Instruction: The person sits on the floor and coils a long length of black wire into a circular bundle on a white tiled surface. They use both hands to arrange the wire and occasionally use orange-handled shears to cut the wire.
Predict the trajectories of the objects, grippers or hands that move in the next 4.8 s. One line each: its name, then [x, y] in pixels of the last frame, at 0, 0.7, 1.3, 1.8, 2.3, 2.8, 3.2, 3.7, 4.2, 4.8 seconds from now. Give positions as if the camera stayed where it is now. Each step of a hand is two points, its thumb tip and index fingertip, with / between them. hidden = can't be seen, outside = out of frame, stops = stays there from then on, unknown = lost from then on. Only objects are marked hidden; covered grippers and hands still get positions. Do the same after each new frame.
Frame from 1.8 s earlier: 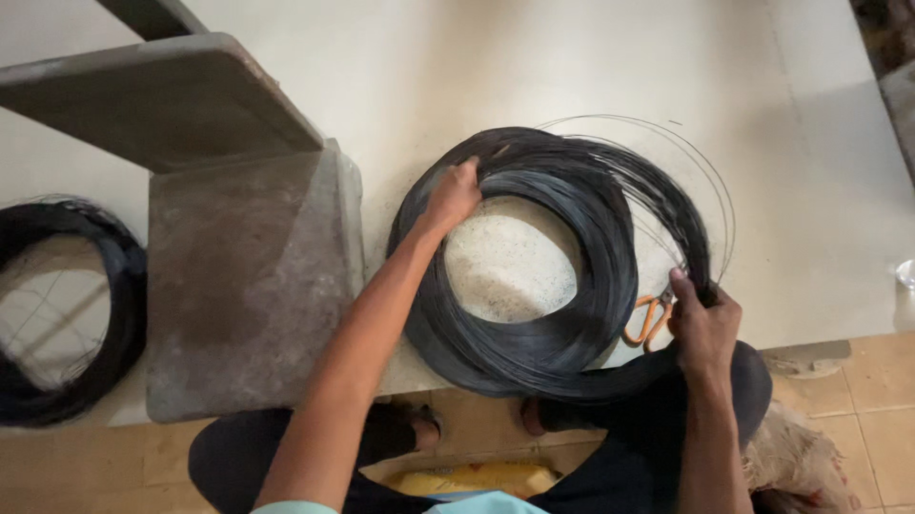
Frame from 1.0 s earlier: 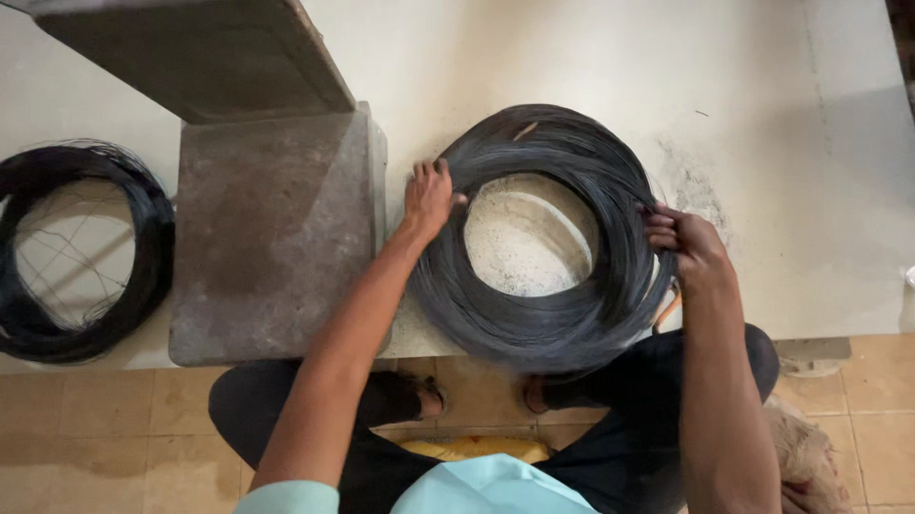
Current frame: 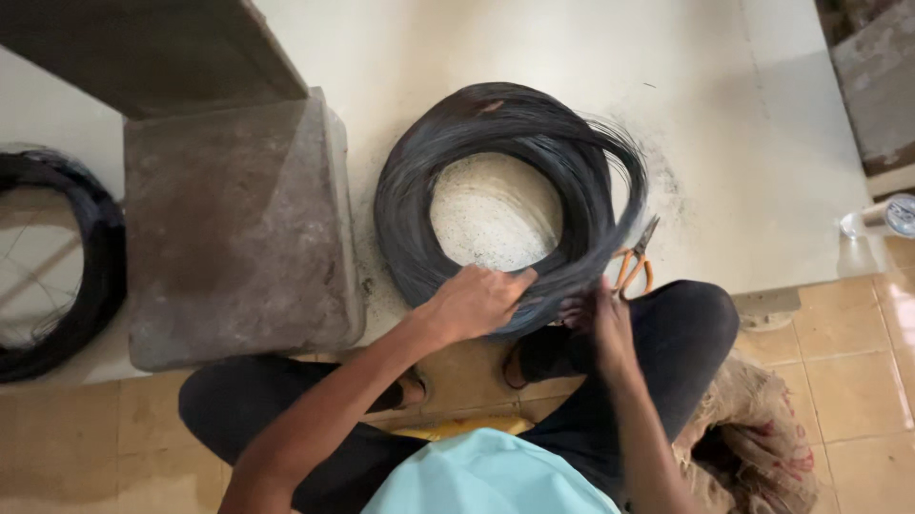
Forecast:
left hand: [515, 301]/[533, 271] [514, 289]/[531, 265] [521, 290]/[530, 276] [519, 334]/[528, 321] [503, 261]/[504, 251] [414, 170]/[400, 149] [404, 151]/[392, 148] [392, 152]/[390, 160] [420, 219]/[415, 180] [468, 277]/[477, 267]
right hand: [604, 276]/[567, 298] [535, 314]/[551, 331] [549, 312]/[541, 327] [635, 229]/[614, 240] [637, 245]/[615, 252] [634, 270]/[612, 275] [621, 219]/[609, 232] [431, 355]/[441, 278] [474, 300]/[481, 290] [657, 260]/[640, 260]

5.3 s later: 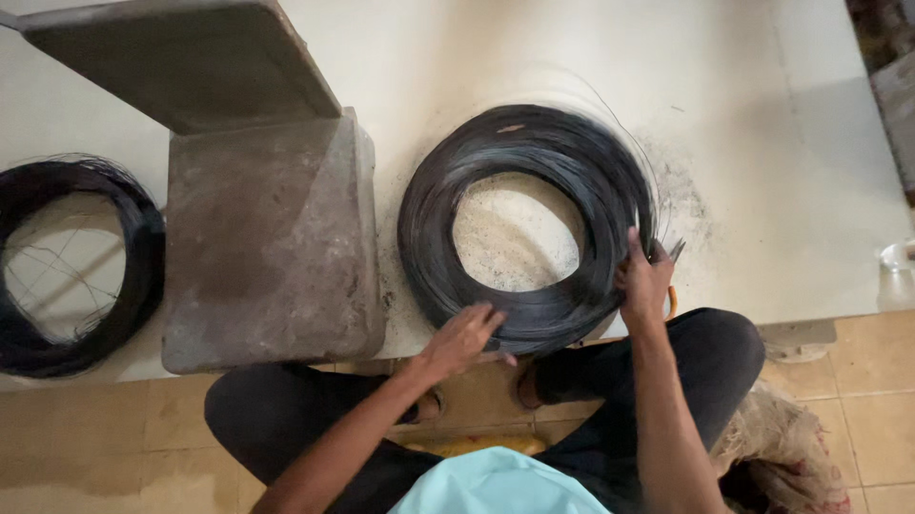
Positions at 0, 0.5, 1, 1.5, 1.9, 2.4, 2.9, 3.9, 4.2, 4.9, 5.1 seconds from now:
left hand: [508, 353]/[506, 318] [477, 174]/[433, 130] [487, 169]/[480, 141] [507, 159]/[507, 142] [487, 159]/[496, 125] [491, 147]/[481, 137] [491, 136]/[493, 121] [456, 174]/[440, 141] [473, 180]/[453, 142] [538, 321]/[560, 298] [537, 321]/[555, 297]
right hand: [632, 227]/[632, 248] [644, 252]/[663, 239] [654, 262]/[668, 251] [652, 276]/[665, 269] [647, 271]/[661, 263] [650, 259]/[657, 250] [644, 258]/[653, 251] [640, 228]/[642, 229] [653, 217]/[645, 211] [614, 304]/[605, 313] [587, 329]/[564, 356]

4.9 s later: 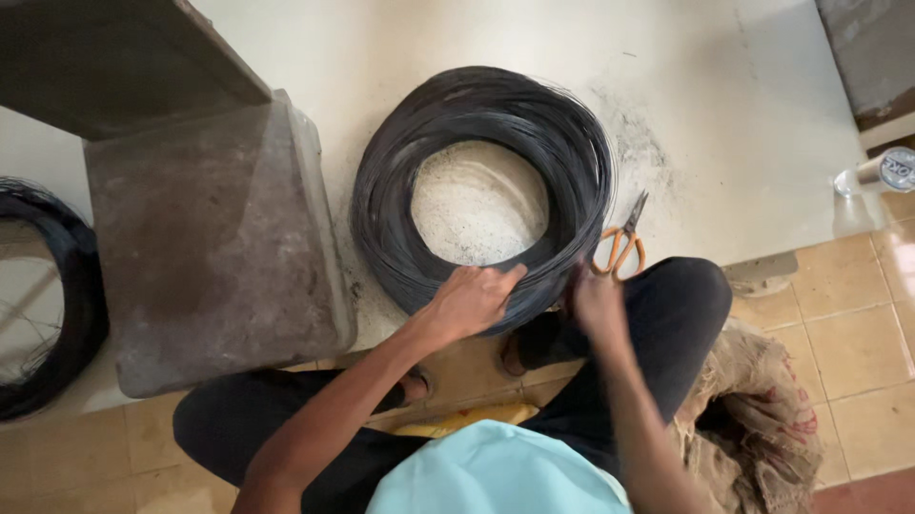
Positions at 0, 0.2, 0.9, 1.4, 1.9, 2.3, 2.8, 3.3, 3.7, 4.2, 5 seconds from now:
left hand: [506, 294]/[525, 267] [505, 294]/[520, 267] [504, 293]/[518, 276] [531, 285]/[520, 270] [529, 282]/[515, 271] [521, 277]/[508, 268] [514, 283]/[513, 266] [514, 284]/[514, 264] [508, 276]/[509, 258] [493, 264]/[497, 254] [494, 273]/[494, 253]
right hand: [581, 266]/[573, 276] [558, 293]/[538, 323] [587, 258]/[586, 252] [592, 235]/[592, 246] [557, 279]/[570, 294] [564, 274]/[567, 284] [561, 252]/[579, 242] [576, 246]/[583, 248] [583, 234]/[589, 240] [588, 222]/[591, 216] [555, 250]/[567, 244]

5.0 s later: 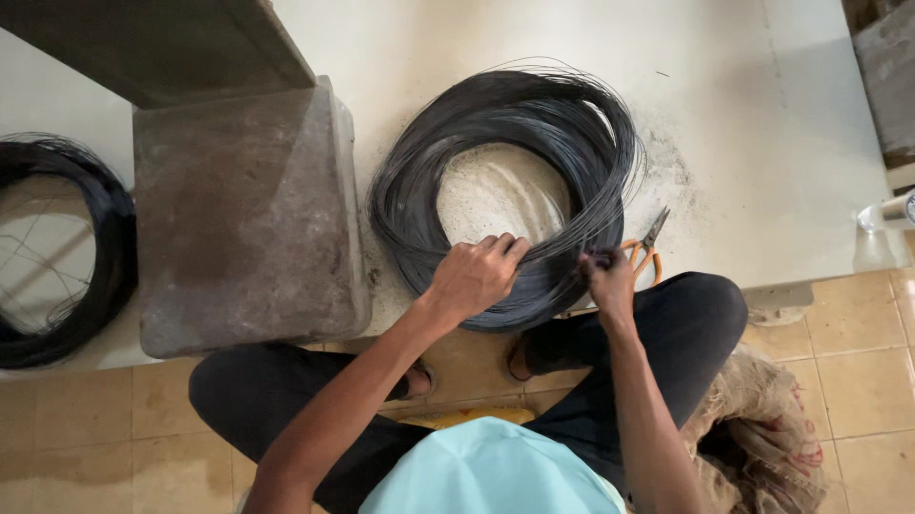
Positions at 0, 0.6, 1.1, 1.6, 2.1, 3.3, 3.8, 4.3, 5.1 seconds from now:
left hand: [516, 268]/[519, 248] [521, 269]/[526, 251] [525, 269]/[532, 255] [531, 276]/[532, 266] [527, 280]/[534, 264] [524, 312]/[542, 288] [531, 310]/[541, 300] [536, 294]/[542, 267] [527, 285]/[546, 265]
right hand: [574, 256]/[586, 252] [575, 254]/[595, 249] [578, 250]/[585, 250] [584, 247]/[590, 237] [593, 245]/[590, 242] [620, 209]/[607, 214] [633, 206]/[615, 210] [605, 187]/[599, 190] [560, 277]/[573, 286]

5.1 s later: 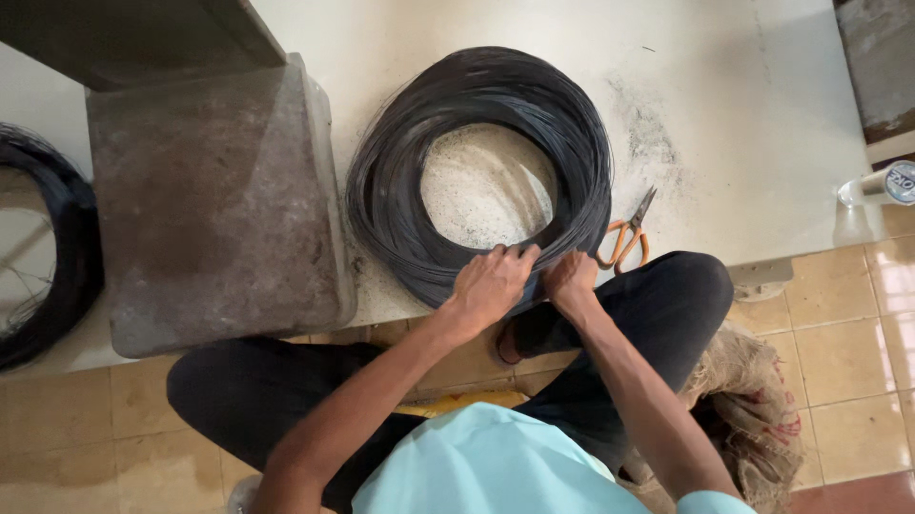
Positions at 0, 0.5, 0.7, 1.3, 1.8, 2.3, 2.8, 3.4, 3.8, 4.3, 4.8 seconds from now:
left hand: [516, 274]/[534, 252] [514, 277]/[531, 257] [515, 272]/[532, 252] [536, 274]/[535, 264] [531, 257]/[530, 241] [526, 220]/[511, 207] [535, 260]/[534, 241] [538, 271]/[539, 244] [524, 267]/[530, 237] [519, 265]/[532, 254] [514, 267]/[527, 249]
right hand: [547, 263]/[561, 271] [572, 253]/[573, 254] [569, 253]/[580, 247] [568, 238]/[572, 237] [555, 261]/[561, 260] [569, 255]/[578, 264] [552, 259]/[562, 238] [573, 222]/[567, 223] [554, 279]/[544, 267] [537, 285]/[540, 279] [540, 289]/[544, 278]

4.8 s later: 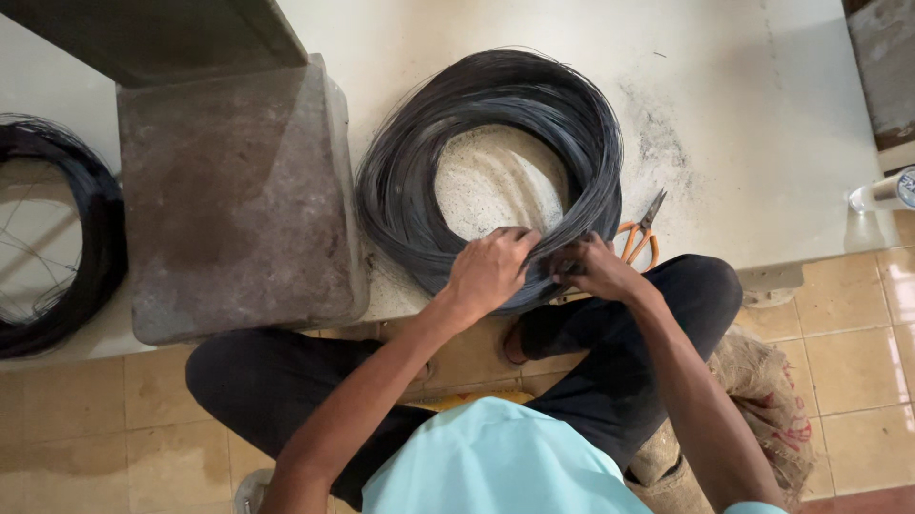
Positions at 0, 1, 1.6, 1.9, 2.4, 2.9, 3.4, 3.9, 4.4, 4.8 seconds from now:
left hand: [523, 258]/[537, 241] [527, 263]/[534, 239] [526, 271]/[539, 245] [525, 268]/[532, 246] [525, 264]/[535, 239] [529, 268]/[536, 248] [519, 277]/[533, 258] stops
right hand: [548, 283]/[553, 273] [542, 294]/[545, 282] [566, 252]/[572, 247] [577, 234]/[601, 219] [565, 268]/[566, 261] [546, 277]/[544, 268] [542, 281]/[550, 262] [542, 284]/[545, 279] [547, 296]/[548, 286] [566, 276]/[564, 270]

